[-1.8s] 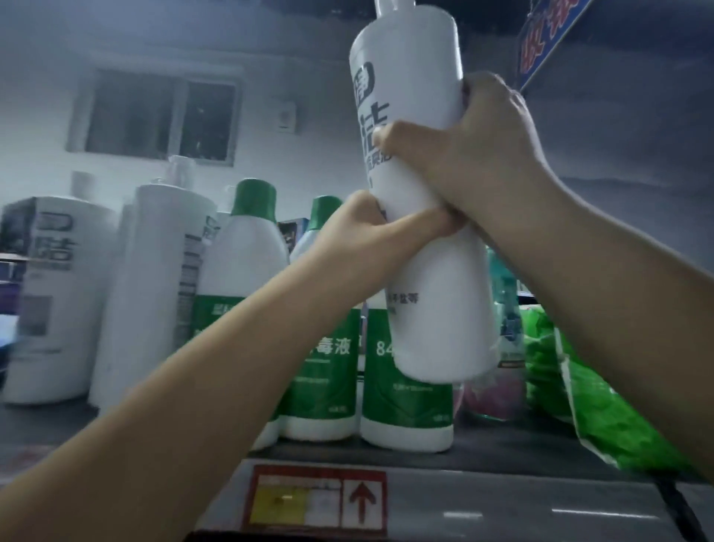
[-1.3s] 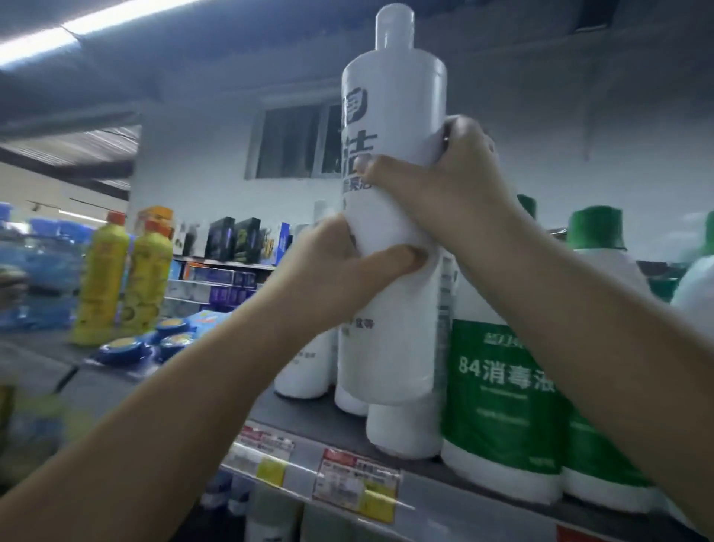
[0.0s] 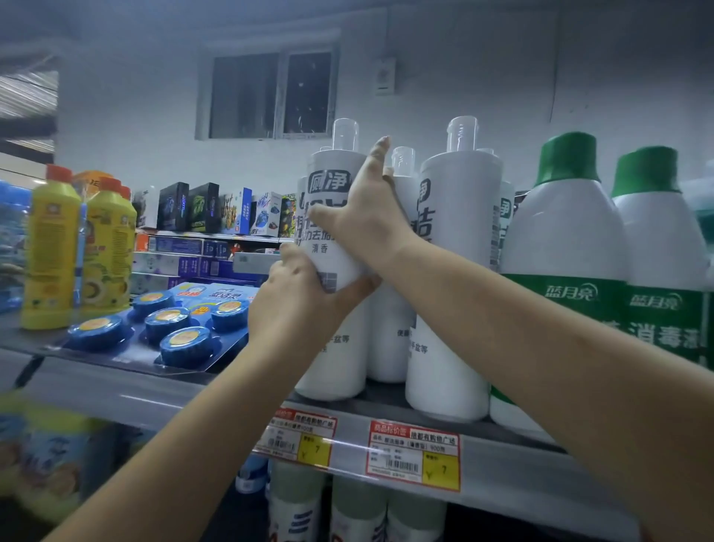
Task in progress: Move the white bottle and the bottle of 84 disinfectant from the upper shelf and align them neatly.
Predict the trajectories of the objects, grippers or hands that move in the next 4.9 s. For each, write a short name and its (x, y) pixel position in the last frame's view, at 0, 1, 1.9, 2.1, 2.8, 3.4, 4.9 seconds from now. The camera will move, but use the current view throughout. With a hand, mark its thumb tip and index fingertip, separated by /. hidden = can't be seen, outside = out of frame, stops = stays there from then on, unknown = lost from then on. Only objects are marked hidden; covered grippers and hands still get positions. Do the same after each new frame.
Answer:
tall white toilet cleaner bottle: (337, 272) (323, 266) stops
green-capped 84 disinfectant bottle: (561, 293) (561, 293) (561, 293) (561, 293) (561, 293) (561, 293) (576, 296)
left hand: (379, 272)/(305, 258) outside/(656, 231) outside/(694, 353) outside outside outside (638, 351)/(517, 272)
right hand: (305, 208)/(386, 135) (654, 172)/(692, 82) outside outside outside outside (641, 301)/(693, 271)

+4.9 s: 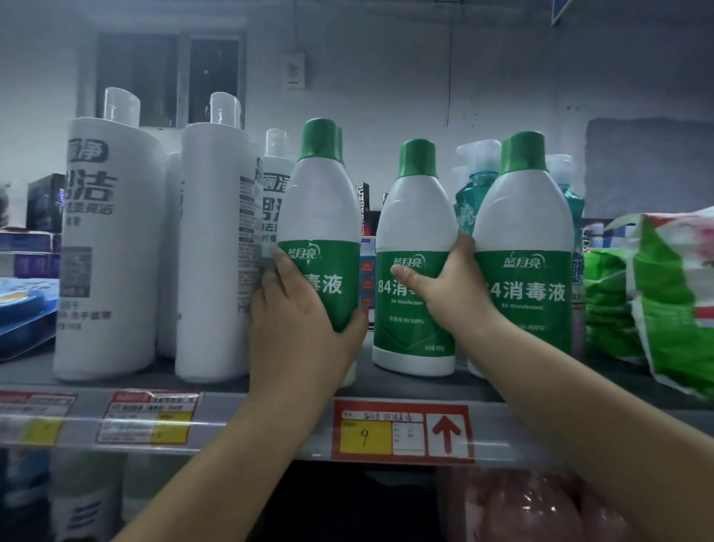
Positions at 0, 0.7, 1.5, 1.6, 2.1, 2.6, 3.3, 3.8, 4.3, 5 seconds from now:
green-capped 84 disinfectant bottle: (318, 257) (342, 255) (343, 260) (343, 260) (341, 262) (346, 260) (346, 260) (343, 259) stops
left hand: (368, 301)/(271, 239) (388, 305)/(296, 231) (388, 295)/(300, 226) (387, 294)/(301, 225) (392, 233)/(309, 170) (387, 233)/(318, 176) (382, 226)/(317, 174) (379, 228)/(323, 178) (375, 229)/(319, 180) (377, 259)/(339, 183)
right hand: (391, 262)/(435, 236) (388, 265)/(440, 220) (393, 193)/(452, 144) (395, 173)/(445, 135) (379, 182)/(409, 180) (389, 180)/(415, 168) (388, 174)/(406, 166) (387, 174)/(405, 166) (385, 172)/(406, 167) (383, 181)/(401, 180)

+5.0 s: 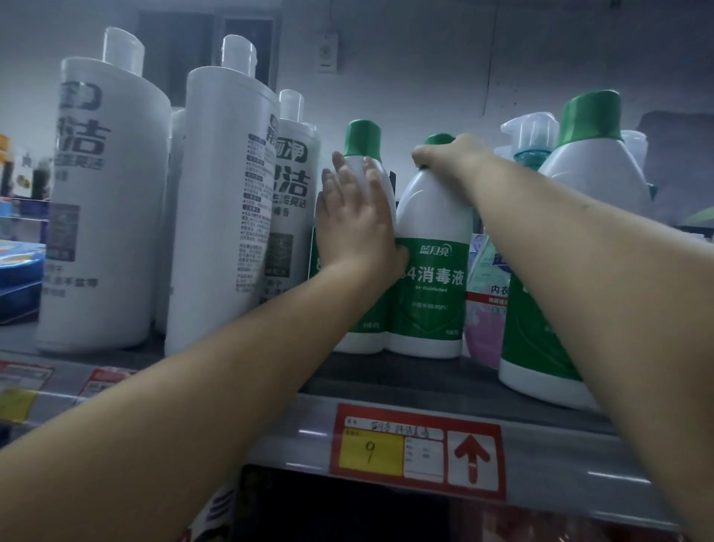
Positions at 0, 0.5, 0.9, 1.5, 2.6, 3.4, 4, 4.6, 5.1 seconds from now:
green-capped 84 disinfectant bottle: (355, 240) (354, 239) (352, 239) (350, 239) (338, 218) stops
green-capped 84 disinfectant bottle: (575, 257) (575, 257) (575, 257) (575, 257) (557, 250) (350, 233) (362, 235) stops
left hand: (400, 243)/(362, 153) (373, 312)/(337, 200) (357, 298)/(347, 200) (375, 296)/(355, 200) (574, 312)/(505, 266) (356, 290)/(310, 243) (366, 306)/(331, 240) (152, 263)/(108, 199) (141, 275)/(76, 220)
right hand: (413, 155)/(434, 157) (414, 153)/(440, 156) (415, 147)/(447, 148) (424, 148)/(464, 133) (574, 274)/(557, 275) (347, 319)/(363, 270) (358, 319)/(375, 264) (218, 269)/(249, 163) (178, 263)/(236, 214)

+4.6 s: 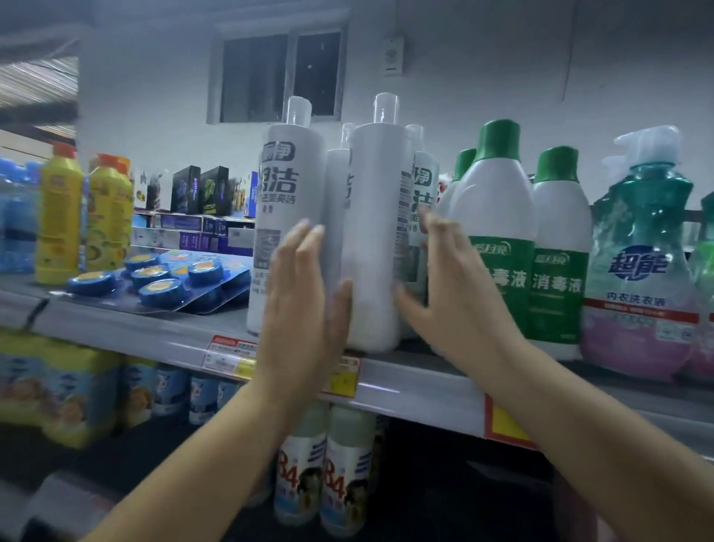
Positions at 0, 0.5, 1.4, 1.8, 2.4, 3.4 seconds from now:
tall white toilet cleaner bottle: (287, 224) (290, 229) (260, 225) (259, 223) (253, 227) (247, 224)
tall white toilet cleaner bottle: (377, 235) (369, 237) (331, 231) (330, 232) (325, 231) (315, 228)
left hand: (349, 273)/(317, 228) (315, 280)/(262, 238) (283, 274)/(231, 230) (284, 273)/(229, 230) (283, 285)/(273, 233) (290, 291)/(298, 245)
right hand: (389, 277)/(414, 197) (348, 272)/(383, 232) (286, 268)/(343, 247) (306, 269)/(334, 254) (301, 271)/(336, 265) (296, 268)/(315, 269)

